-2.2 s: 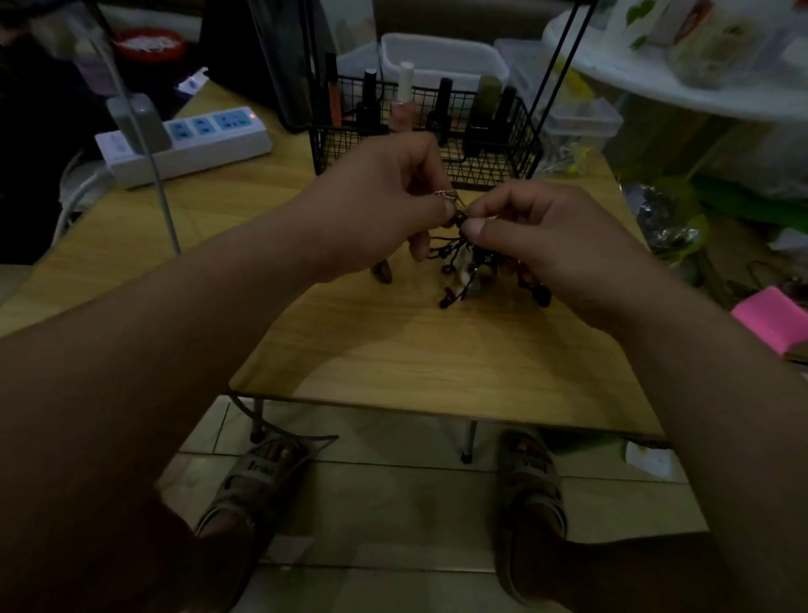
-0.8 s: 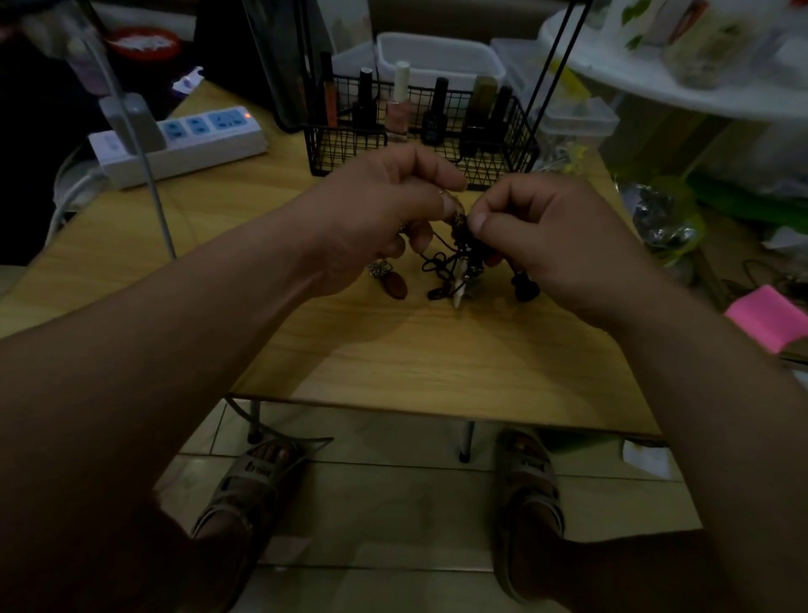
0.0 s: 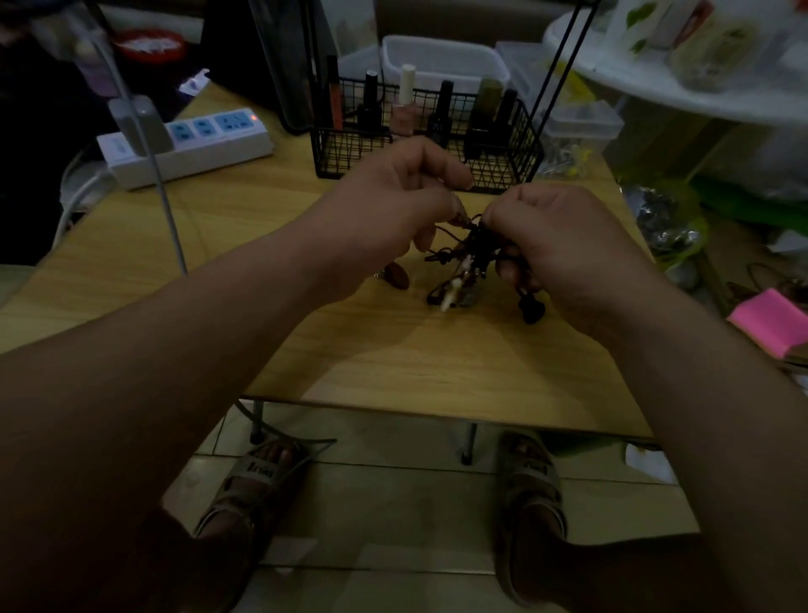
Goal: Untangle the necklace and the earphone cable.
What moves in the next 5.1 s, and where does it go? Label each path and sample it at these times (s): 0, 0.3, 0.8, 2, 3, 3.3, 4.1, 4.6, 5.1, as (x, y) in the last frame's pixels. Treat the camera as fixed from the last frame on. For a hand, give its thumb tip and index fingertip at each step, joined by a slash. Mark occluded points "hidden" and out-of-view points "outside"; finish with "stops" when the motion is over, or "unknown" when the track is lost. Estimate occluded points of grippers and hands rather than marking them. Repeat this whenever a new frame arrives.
tangled bunch of necklaces and black cords: (472, 255) (481, 251) (478, 258) (484, 239) (524, 221) (532, 209) (526, 166) (490, 192) (470, 219)
left hand: (447, 207)/(458, 191) (468, 229)/(458, 232) (454, 194)/(445, 206) (437, 219)/(453, 214) (418, 216)/(417, 231) (423, 181)/(420, 189) (502, 211)/(506, 163) (471, 177)/(463, 203) (447, 219)/(436, 225)
right hand: (487, 216)/(490, 231) (493, 210)/(487, 223) (505, 210)/(491, 230) (526, 190)/(513, 200) (588, 170)/(567, 170) (598, 162)/(577, 162) (556, 77)/(528, 84) (538, 184)/(526, 184) (531, 193)/(548, 217)

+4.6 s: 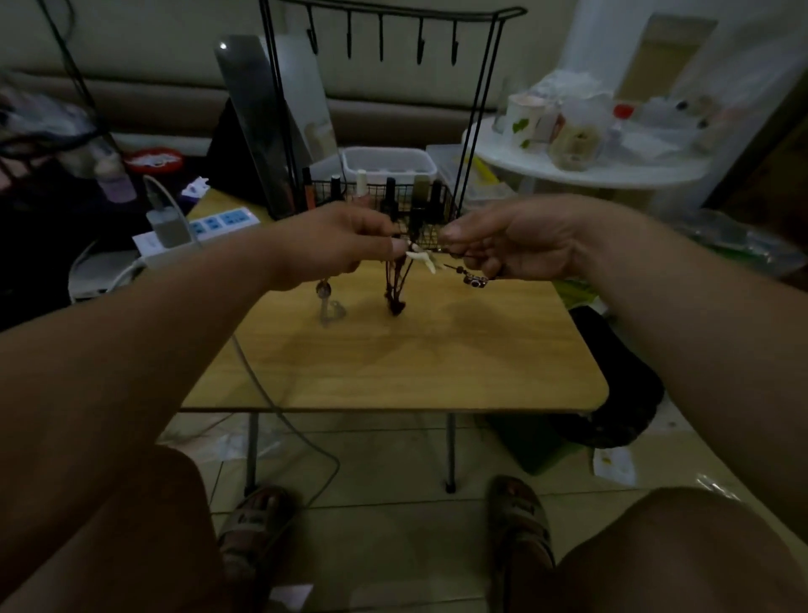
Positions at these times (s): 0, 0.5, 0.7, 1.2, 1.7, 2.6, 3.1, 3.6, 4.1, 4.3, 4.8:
tangled bunch of necklaces and black cords: (417, 253) (408, 271) (404, 260) (406, 263) (396, 266) (406, 287) (401, 287) (402, 282) (408, 279) (410, 279) (414, 267)
left hand: (402, 245)/(401, 261) (394, 272)/(387, 277) (400, 265)/(404, 265) (398, 250)/(410, 263) (386, 244)/(396, 258) (403, 268)/(400, 281) (394, 270)/(390, 276) (393, 253)/(399, 260) (402, 260)/(411, 251) (395, 269)/(405, 263) (384, 260)/(383, 278)
right hand: (444, 245)/(440, 245) (445, 251)/(456, 265) (445, 230)/(445, 235) (443, 260)/(429, 251) (427, 252)/(432, 257) (424, 253)/(423, 261) (422, 250)/(418, 264) (435, 250)/(429, 268) (420, 240)/(415, 241) (425, 241)/(422, 251) (454, 217)/(450, 227)

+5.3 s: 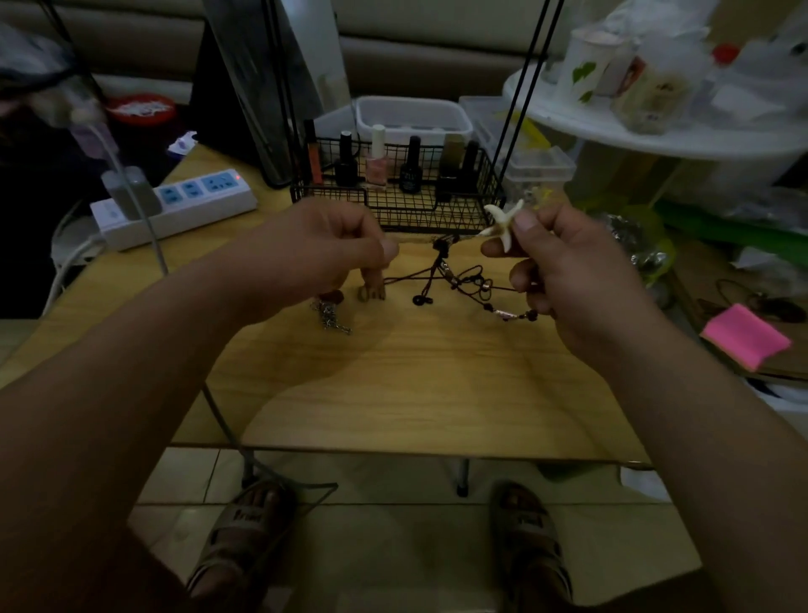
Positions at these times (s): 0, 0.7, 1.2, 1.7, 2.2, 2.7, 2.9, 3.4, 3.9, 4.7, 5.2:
tangled bunch of necklaces and black cords: (444, 268) (461, 303) (454, 308) (431, 306) (434, 304) (432, 308) (441, 306) (439, 301) (446, 295) (448, 300) (433, 307)
left hand: (392, 250)/(385, 265) (408, 306)/(403, 305) (446, 293)/(448, 288) (419, 256)/(423, 272) (431, 262)/(423, 282) (435, 264)/(428, 282) (436, 270)/(433, 284) (423, 261)/(422, 267) (429, 270)/(440, 277) (426, 257)/(425, 266) (414, 242)/(411, 254)
right hand: (524, 215)/(508, 229) (514, 219)/(504, 232) (478, 221)/(469, 235) (464, 250)/(471, 239) (439, 277)/(443, 273) (442, 277)/(443, 281) (454, 266)/(450, 276) (466, 252)/(458, 263) (489, 242)/(476, 248) (470, 245)/(454, 247) (445, 272)/(443, 275)

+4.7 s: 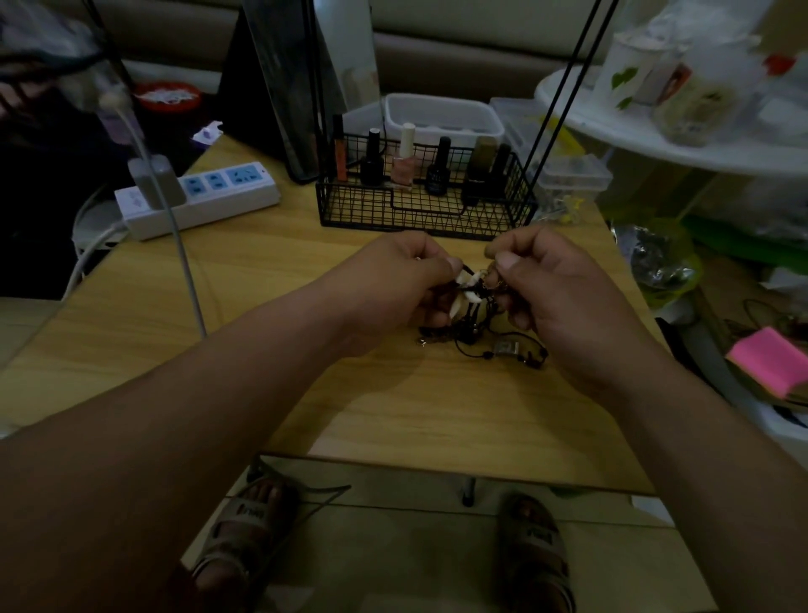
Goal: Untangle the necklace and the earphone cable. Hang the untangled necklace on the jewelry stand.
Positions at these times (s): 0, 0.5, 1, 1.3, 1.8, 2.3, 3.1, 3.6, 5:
tangled bunch of necklaces and black cords: (475, 310) (458, 317) (472, 283) (448, 326) (455, 313) (461, 302) (500, 296) (461, 290) (491, 271)
left hand: (454, 263)/(452, 273) (442, 247)/(438, 260) (444, 242)/(441, 247) (441, 228)/(442, 246) (451, 302)/(468, 260) (443, 310)/(442, 298) (423, 256)/(417, 275) (395, 180)/(396, 216) (412, 242)/(397, 262)
right hand: (502, 255)/(485, 256) (474, 281)/(472, 284) (508, 249)/(497, 242) (502, 255)/(486, 253) (544, 237)/(526, 231) (615, 178)/(592, 167) (667, 195)/(649, 188) (594, 237)/(597, 238) (532, 240)/(524, 260)

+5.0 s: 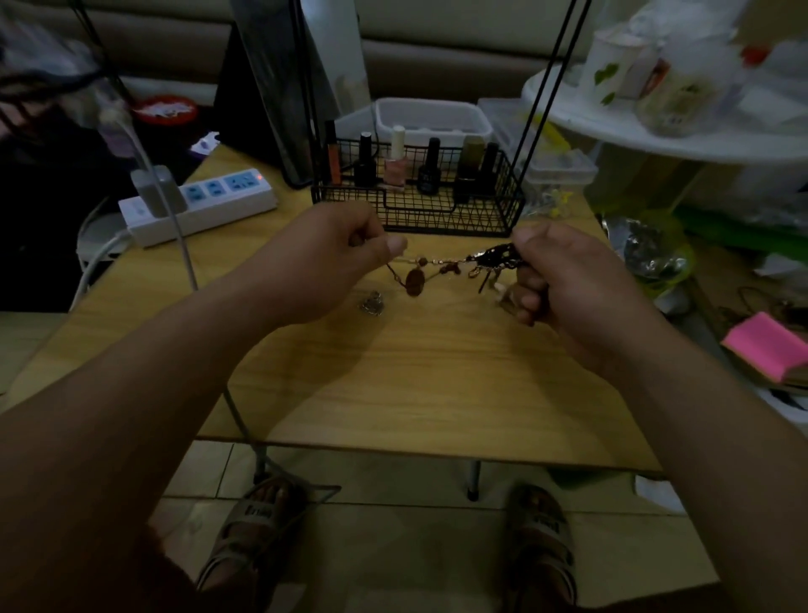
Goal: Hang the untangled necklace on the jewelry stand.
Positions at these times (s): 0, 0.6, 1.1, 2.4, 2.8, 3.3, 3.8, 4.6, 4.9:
tangled bunch of necklaces and black cords: (480, 263) (469, 295) (455, 317) (461, 300) (434, 303) (431, 287) (409, 298) (407, 286) (411, 287)
left hand: (404, 238)/(390, 258) (358, 178)/(373, 186) (407, 310)/(420, 308) (420, 263)/(423, 255) (430, 209)/(435, 270) (406, 198)/(418, 250) (405, 180)/(435, 263) (428, 163)/(457, 245) (434, 168)/(461, 248)
right hand: (518, 232)/(512, 251) (511, 252)/(511, 268) (485, 285)/(478, 303) (495, 280)/(472, 261) (465, 311)/(457, 290) (494, 280)/(499, 309) (468, 307)/(465, 307) (428, 330)/(444, 333) (433, 301)/(443, 314)

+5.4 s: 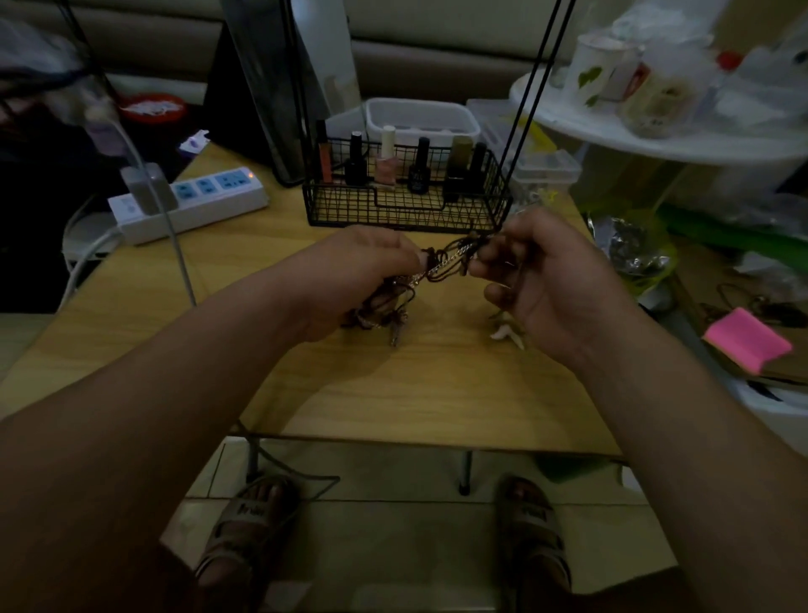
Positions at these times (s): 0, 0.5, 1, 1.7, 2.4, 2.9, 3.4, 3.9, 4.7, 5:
tangled bunch of necklaces and black cords: (429, 268) (423, 308) (439, 306) (426, 293) (419, 286) (422, 294) (432, 287) (433, 293) (442, 299) (435, 301)
left hand: (422, 262)/(421, 279) (403, 303)/(401, 283) (441, 294)/(443, 290) (417, 273)/(423, 255) (409, 282)/(441, 232) (429, 264)/(417, 255) (431, 269)/(423, 266) (406, 233)/(404, 232) (443, 257)/(438, 266) (429, 255)/(426, 264)
right hand: (502, 227)/(514, 246) (472, 258)/(496, 251) (473, 237)/(502, 234) (446, 283)/(436, 262) (441, 271)/(450, 263) (440, 278)/(441, 252) (442, 266)/(440, 265) (441, 291)/(435, 291) (452, 268)/(445, 280) (448, 260)/(449, 249)

